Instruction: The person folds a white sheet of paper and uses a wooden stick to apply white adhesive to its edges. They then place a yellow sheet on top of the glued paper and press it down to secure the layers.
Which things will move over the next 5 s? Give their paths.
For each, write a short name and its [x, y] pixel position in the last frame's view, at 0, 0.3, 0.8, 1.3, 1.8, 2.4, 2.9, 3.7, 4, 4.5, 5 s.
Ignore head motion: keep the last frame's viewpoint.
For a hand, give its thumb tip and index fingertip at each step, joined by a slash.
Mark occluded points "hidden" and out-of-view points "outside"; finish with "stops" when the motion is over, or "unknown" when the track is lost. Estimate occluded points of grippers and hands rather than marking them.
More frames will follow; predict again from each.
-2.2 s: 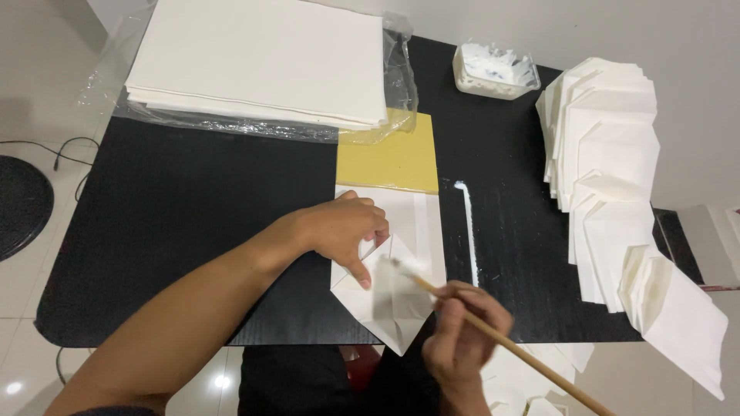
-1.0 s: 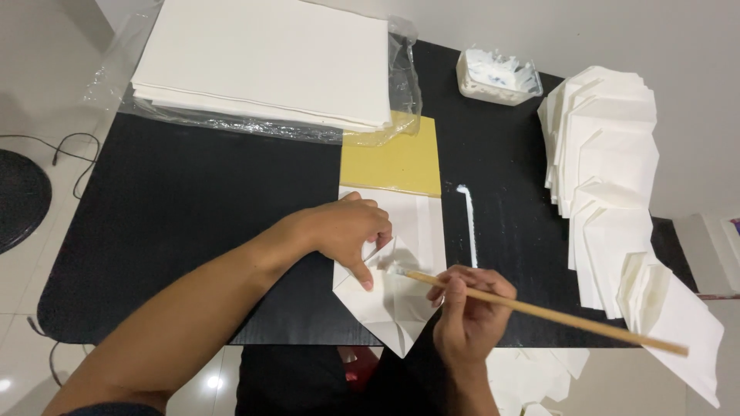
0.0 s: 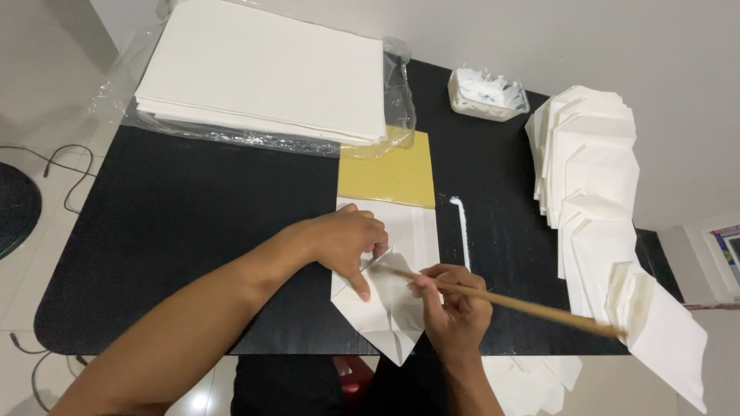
wooden glue brush: [504, 300] [542, 271] [578, 262] [529, 260] [566, 292] [499, 297] [533, 335] [505, 338] [511, 336] [511, 331] [524, 326]
right hand: [419, 279]/[437, 282] [458, 263]/[474, 266] [481, 255]/[498, 251] [444, 252]/[462, 250] [471, 279]/[479, 281] [419, 287]/[435, 280] [453, 300]/[459, 306] [433, 301]/[448, 301] [454, 300]/[463, 312] [448, 293]/[452, 297] [450, 287]/[461, 292]

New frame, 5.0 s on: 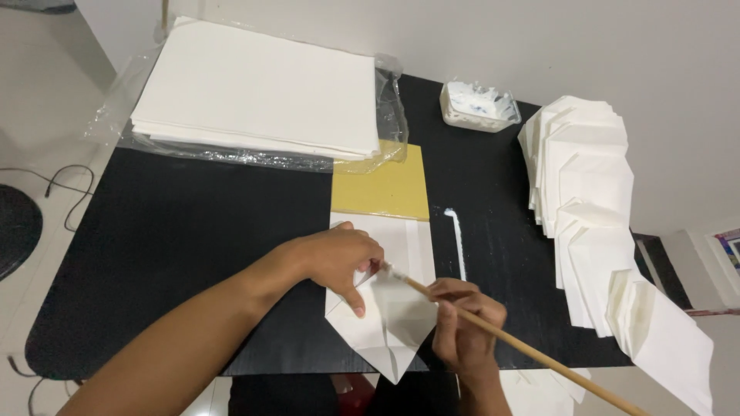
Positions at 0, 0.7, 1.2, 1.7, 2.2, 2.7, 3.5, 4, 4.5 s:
wooden glue brush: [516, 343] [507, 121] [502, 130] stops
left hand: [361, 319]/[371, 277] [362, 321]/[362, 284] [361, 319]/[357, 286] [360, 310]/[362, 295] [351, 336]/[387, 322] [380, 384]/[382, 345] [370, 372]/[383, 367] [385, 338]/[371, 350] [386, 314]/[370, 324]
right hand: [443, 303]/[456, 308] [483, 112]/[488, 110] [490, 185]/[512, 168] [410, 319]/[404, 287] [411, 334]/[398, 304] [403, 384]/[392, 347] [410, 382]/[400, 362] [393, 342]/[408, 318] [430, 286]/[444, 266]

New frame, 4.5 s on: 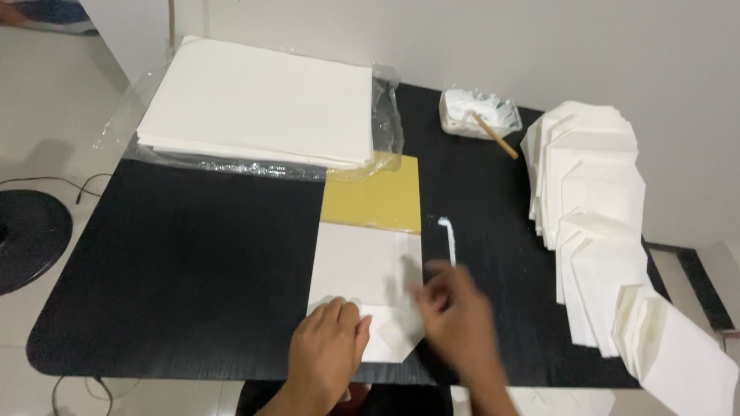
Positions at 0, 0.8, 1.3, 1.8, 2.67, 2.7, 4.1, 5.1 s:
wooden glue brush: [494, 135] [518, 107] [532, 116] [565, 112] [524, 353] [523, 353] [498, 392] [549, 411]
right hand: [413, 291]/[428, 271] [517, 107]/[516, 108] [535, 116]/[531, 115] [596, 122]/[588, 123] [509, 355]/[494, 349] [503, 355]/[489, 349] [476, 397]/[462, 399] [527, 411]/[500, 393]

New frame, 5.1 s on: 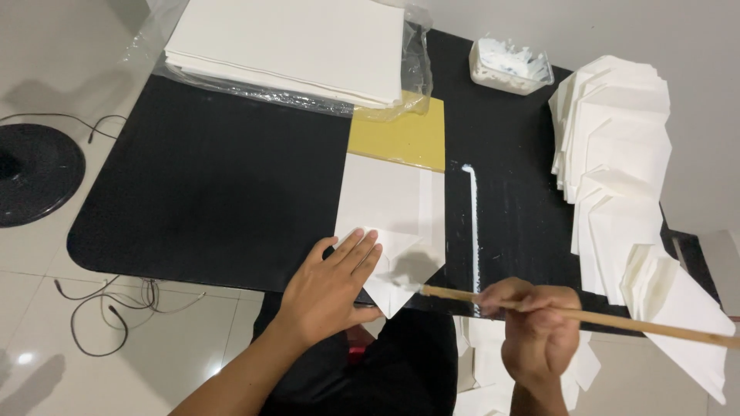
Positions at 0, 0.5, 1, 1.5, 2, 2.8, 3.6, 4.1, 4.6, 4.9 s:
wooden glue brush: [576, 314] [560, 307] [504, 273] [544, 286] [536, 290] [566, 317] [555, 309] [545, 305] [537, 307] [527, 304]
right hand: [553, 316]/[525, 306] [552, 309]/[528, 309] [479, 271]/[484, 272] [519, 280]/[522, 282] [518, 280]/[516, 282] [552, 306]/[553, 306] [538, 298]/[537, 302] [533, 296]/[530, 298] [518, 301]/[517, 303] [516, 296]/[511, 298]

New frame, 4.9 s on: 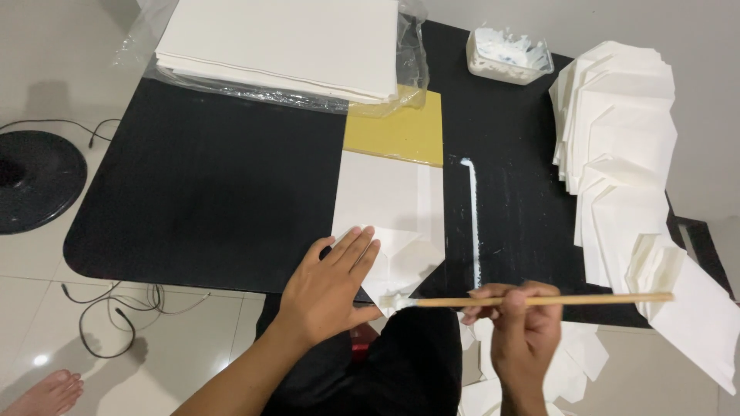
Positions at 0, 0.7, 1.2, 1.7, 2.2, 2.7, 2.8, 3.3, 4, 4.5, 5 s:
wooden glue brush: [527, 300] [537, 302] [554, 307] [517, 305] [545, 315] [551, 323] [560, 316] [514, 283] [477, 363] [484, 363] [504, 357]
left hand: [383, 311]/[378, 242] [384, 310]/[378, 241] [383, 309]/[377, 242] [381, 310]/[375, 240] [381, 310]/[375, 240] [380, 310]/[375, 240] [382, 311]/[375, 240] [381, 311]/[372, 227] [381, 310]/[376, 240] stops
right hand: [516, 293]/[511, 295] [525, 295]/[523, 297] [535, 296]/[540, 300] [476, 295]/[484, 299] [507, 301]/[510, 301] [519, 313]/[523, 319] [528, 302]/[530, 306] [499, 280]/[497, 277] [459, 368]/[452, 353] [467, 364]/[460, 360] [479, 350]/[471, 352]

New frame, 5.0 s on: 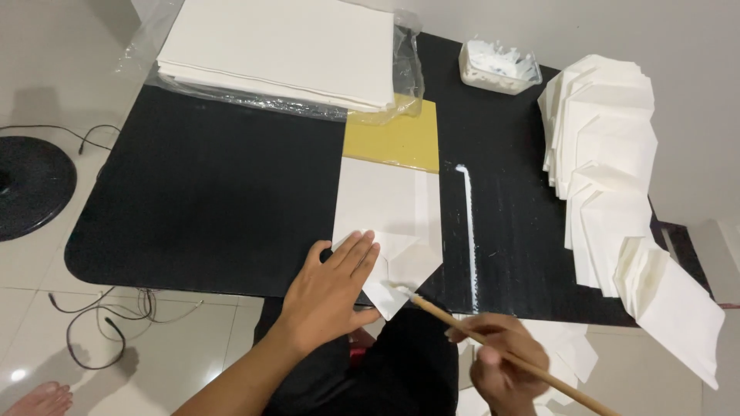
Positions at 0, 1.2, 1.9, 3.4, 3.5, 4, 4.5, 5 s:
wooden glue brush: [506, 355] [573, 320] [568, 297] [551, 298] [554, 301] [507, 278] [568, 302] [519, 289]
left hand: [382, 310]/[377, 246] [382, 312]/[378, 245] [382, 310]/[377, 244] [395, 322]/[376, 243] [385, 318]/[376, 243] [382, 311]/[377, 244] stops
right hand: [483, 348]/[474, 351] [549, 306]/[547, 306] [539, 287]/[534, 284] [526, 289]/[521, 286] [531, 291]/[526, 288] [491, 274]/[484, 269] [550, 292]/[545, 287] [506, 285]/[500, 282]

